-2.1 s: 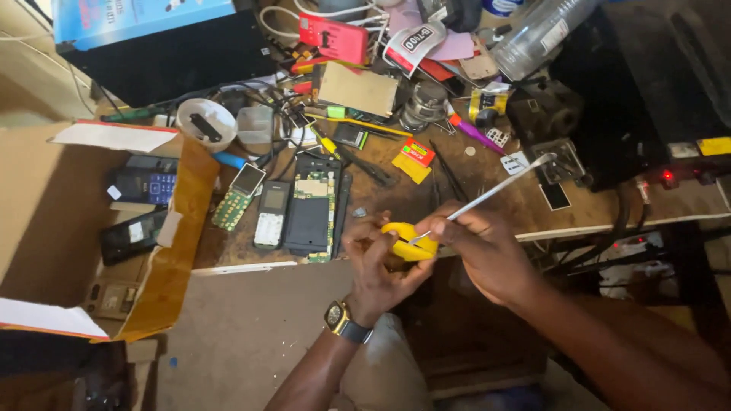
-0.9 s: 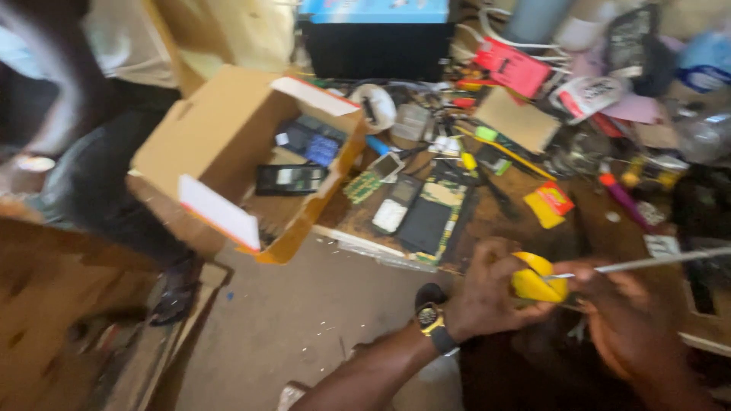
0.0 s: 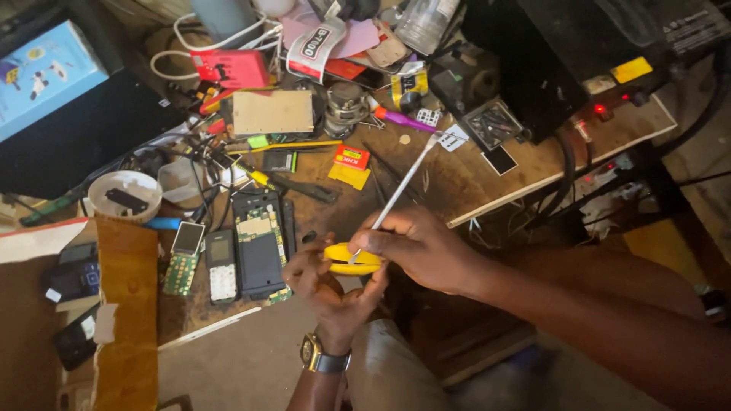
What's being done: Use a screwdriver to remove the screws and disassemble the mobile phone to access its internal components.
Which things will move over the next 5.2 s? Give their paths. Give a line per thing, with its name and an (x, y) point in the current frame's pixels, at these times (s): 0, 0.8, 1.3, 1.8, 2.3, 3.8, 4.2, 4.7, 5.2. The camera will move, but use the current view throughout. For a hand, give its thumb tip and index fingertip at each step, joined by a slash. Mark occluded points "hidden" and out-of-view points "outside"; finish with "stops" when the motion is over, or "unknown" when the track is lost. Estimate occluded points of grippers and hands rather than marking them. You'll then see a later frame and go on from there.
yellow mobile phone: (352, 259) (364, 259) (366, 260) (368, 262) (372, 265) stops
metal pry tool: (395, 196) (429, 219) (435, 287) (420, 367) (426, 205) (451, 295) (435, 229) (422, 204) (419, 201)
left hand: (377, 266)/(326, 260) (387, 269)/(341, 260) (395, 281)/(354, 259) (386, 284)/(348, 260) (394, 276)/(347, 261) (394, 279)/(350, 251) (397, 273)/(352, 251) (398, 271)/(345, 248) (400, 270)/(350, 253)
right hand: (361, 237)/(350, 248) (378, 249)/(364, 256) (390, 273)/(378, 266) (389, 287)/(379, 283) (386, 245)/(380, 256) (383, 276)/(369, 258) (388, 250)/(377, 253) (379, 240)/(371, 243) (379, 237)/(370, 243)

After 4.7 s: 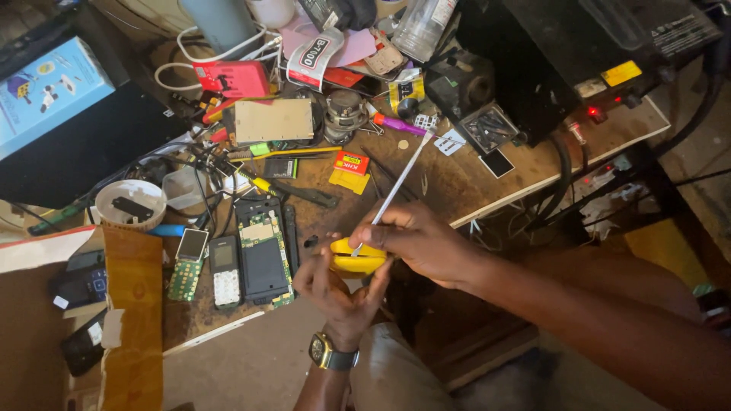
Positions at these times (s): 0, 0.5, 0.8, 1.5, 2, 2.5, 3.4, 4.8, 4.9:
yellow mobile phone: (358, 256) (357, 255) (357, 255) (355, 256) (348, 261) (329, 254) (335, 272) (366, 284) (363, 284)
metal pry tool: (393, 192) (390, 190) (389, 191) (395, 195) (384, 203) (368, 250) (364, 241) (398, 260) (389, 261)
left hand: (384, 262)/(326, 250) (385, 260)/(331, 254) (384, 262)/(330, 254) (378, 264)/(331, 253) (374, 273)/(324, 257) (365, 268)/(314, 256) (333, 280)/(349, 251) (361, 297)/(355, 267) (357, 296)/(354, 268)
right hand: (358, 235)/(351, 240) (358, 232)/(350, 240) (356, 233)/(350, 242) (351, 245)/(349, 251) (345, 251)/(348, 248) (331, 270)/(338, 262) (331, 278)/(335, 274) (360, 231)/(360, 233) (348, 230)/(350, 236)

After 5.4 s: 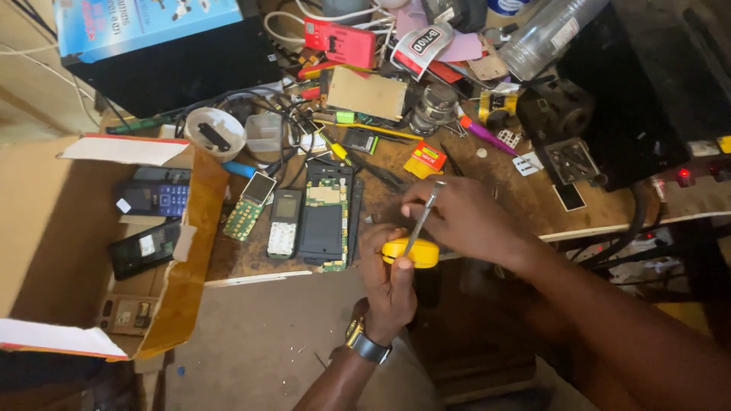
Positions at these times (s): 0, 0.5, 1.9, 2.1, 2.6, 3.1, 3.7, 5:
yellow mobile phone: (410, 253) (415, 254) (411, 246) (416, 242) (420, 242) (422, 240) (426, 242) (435, 247)
metal pry tool: (423, 220) (446, 212) (442, 187) (450, 185) (478, 195) (481, 187) (491, 197) (535, 224)
left hand: (400, 262)/(399, 237) (410, 261)/(408, 240) (414, 257)/(388, 226) (445, 266)/(386, 230) (440, 257)/(394, 232) (443, 256)/(400, 233) (444, 256)/(397, 226) (447, 256)/(417, 242)
right hand: (409, 210)/(405, 205) (422, 236)/(408, 237) (415, 225)/(408, 230) (420, 221)/(417, 233) (436, 225)/(425, 228) (443, 219)/(431, 225) (453, 226)/(437, 231) (489, 242)/(471, 250)

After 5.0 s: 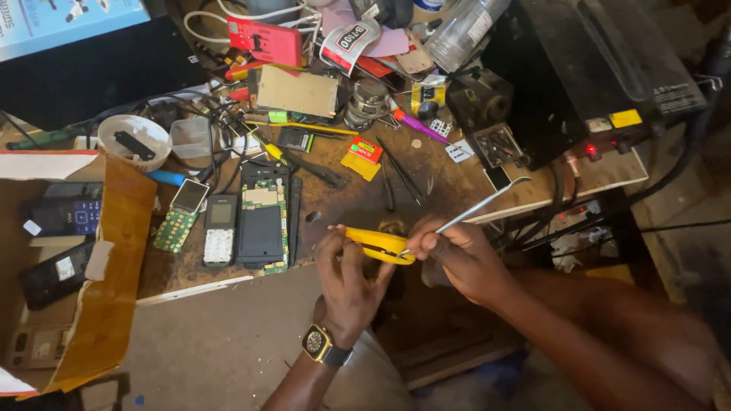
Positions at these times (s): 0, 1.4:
yellow mobile phone: (379, 245) (356, 230)
metal pry tool: (466, 215) (452, 220)
left hand: (393, 252)/(360, 242) (374, 244)/(370, 218)

